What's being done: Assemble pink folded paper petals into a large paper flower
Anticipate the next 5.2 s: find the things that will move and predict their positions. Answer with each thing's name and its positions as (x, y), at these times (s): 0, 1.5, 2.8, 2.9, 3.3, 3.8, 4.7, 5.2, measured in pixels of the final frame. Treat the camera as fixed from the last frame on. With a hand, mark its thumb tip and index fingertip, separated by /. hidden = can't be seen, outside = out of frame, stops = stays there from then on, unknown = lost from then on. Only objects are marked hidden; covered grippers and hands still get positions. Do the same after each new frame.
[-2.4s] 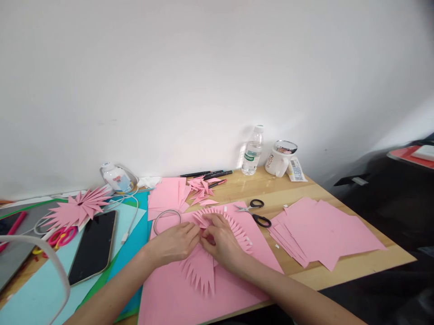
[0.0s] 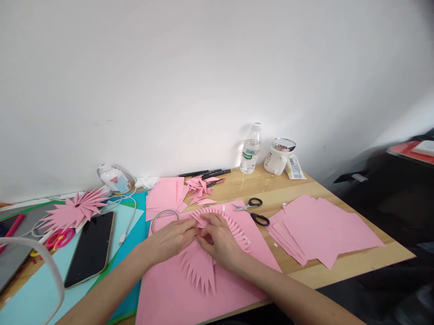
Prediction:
large pink folded paper petal flower: (212, 249) (212, 249) (214, 242) stops
left hand: (192, 235)/(195, 240) (186, 269)/(182, 264) (189, 232)/(186, 239) (190, 231)/(185, 238) (193, 230)/(184, 237) (194, 228)/(189, 234) (198, 225)/(201, 222) (200, 218)/(198, 217)
right hand: (201, 238)/(200, 243) (200, 240)/(201, 243) (237, 188)/(240, 197) (224, 205)/(220, 209) (209, 229)/(200, 228) (207, 226)/(203, 224) (206, 223)/(195, 205) (208, 222)/(206, 212)

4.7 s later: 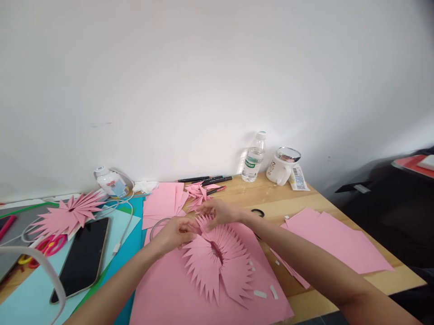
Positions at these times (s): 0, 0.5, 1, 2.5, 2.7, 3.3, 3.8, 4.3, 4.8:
left hand: (197, 238)/(201, 234) (199, 231)/(198, 229) (201, 241)/(196, 238) (203, 238)/(198, 237) (203, 237)/(197, 237) (204, 235)/(195, 236) (205, 234)/(196, 237) stops
right hand: (206, 236)/(195, 214) (208, 235)/(206, 223) (209, 241)/(204, 228) (213, 243)/(206, 230) (210, 242)/(207, 228) (212, 243)/(204, 230) (209, 241)/(204, 231) (209, 241)/(204, 230) (203, 236)/(205, 230)

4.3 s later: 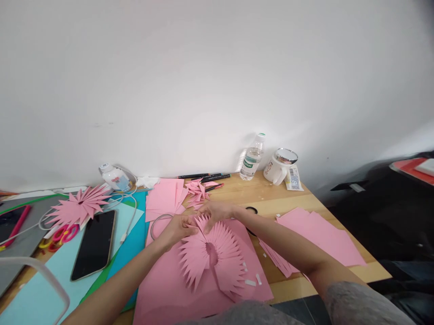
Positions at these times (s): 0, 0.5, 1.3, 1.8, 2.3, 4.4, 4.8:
left hand: (202, 231)/(194, 232) (204, 232)/(196, 234) (204, 235)/(198, 232) (204, 235)/(197, 231) (203, 233)/(196, 228) (203, 229)/(202, 225) (208, 228)/(204, 226)
right hand: (205, 236)/(201, 225) (200, 231)/(202, 225) (197, 224)/(201, 225) (197, 225)/(202, 225) (196, 220)/(200, 223) (199, 225)/(200, 221) (206, 223)/(210, 223)

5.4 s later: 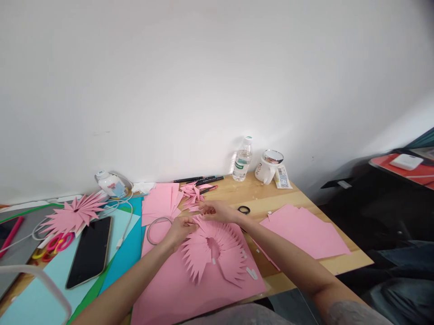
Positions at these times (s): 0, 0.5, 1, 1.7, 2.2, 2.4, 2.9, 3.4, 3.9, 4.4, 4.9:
left hand: (202, 227)/(197, 229) (205, 228)/(198, 226) (206, 229)/(200, 231) (208, 231)/(201, 232) (208, 232)/(199, 232) (208, 232)/(200, 228) (208, 230)/(200, 229) (208, 230)/(199, 232) (209, 233)/(199, 231) (201, 215)/(199, 225) (199, 227)/(194, 226)
right hand: (202, 218)/(199, 212) (195, 222)/(198, 221) (198, 218)/(199, 219) (198, 220)/(199, 221) (198, 221)/(198, 221) (199, 220)/(198, 222) (198, 220)/(198, 222) (198, 220)/(199, 221) (196, 221)/(199, 222) (197, 220)/(198, 220) (200, 210)/(204, 214)

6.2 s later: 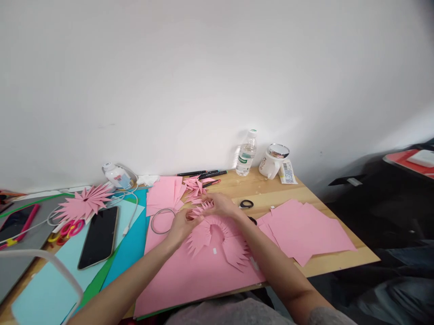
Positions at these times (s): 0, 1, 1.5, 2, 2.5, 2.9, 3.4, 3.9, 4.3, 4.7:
left hand: (205, 218)/(200, 214) (211, 231)/(215, 214) (209, 234)/(213, 220) (213, 239)/(214, 217) (215, 246)/(217, 217) unknown
right hand: (201, 215)/(201, 202) (216, 241)/(213, 219) (216, 244)/(210, 224) (215, 241)/(212, 225) (229, 255)/(221, 228) (221, 247)/(218, 227) (221, 247)/(217, 226) (222, 250)/(217, 226) (222, 249)/(217, 226) (220, 247)/(217, 224)

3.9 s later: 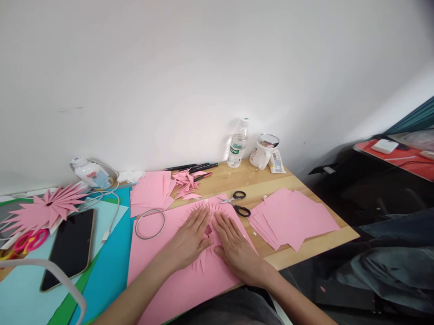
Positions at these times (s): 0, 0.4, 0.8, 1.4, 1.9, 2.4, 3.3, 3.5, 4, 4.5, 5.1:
left hand: (212, 239)/(214, 213) (213, 241)/(213, 213) (213, 237)/(213, 212) (214, 240)/(212, 214) (214, 239)/(211, 213) (215, 234)/(211, 213) (214, 235)/(210, 214) (216, 236)/(209, 213) (212, 228)/(210, 212) (212, 232)/(210, 212) (213, 231)/(194, 200)
right hand: (218, 246)/(212, 222) (218, 245)/(211, 222) (215, 243)/(212, 219) (222, 244)/(214, 220) (218, 244)/(209, 222) (216, 247)/(209, 222) (213, 251)/(204, 227) (214, 250)/(209, 221) (210, 248)/(209, 218) (215, 242)/(209, 218) (211, 239)/(205, 220)

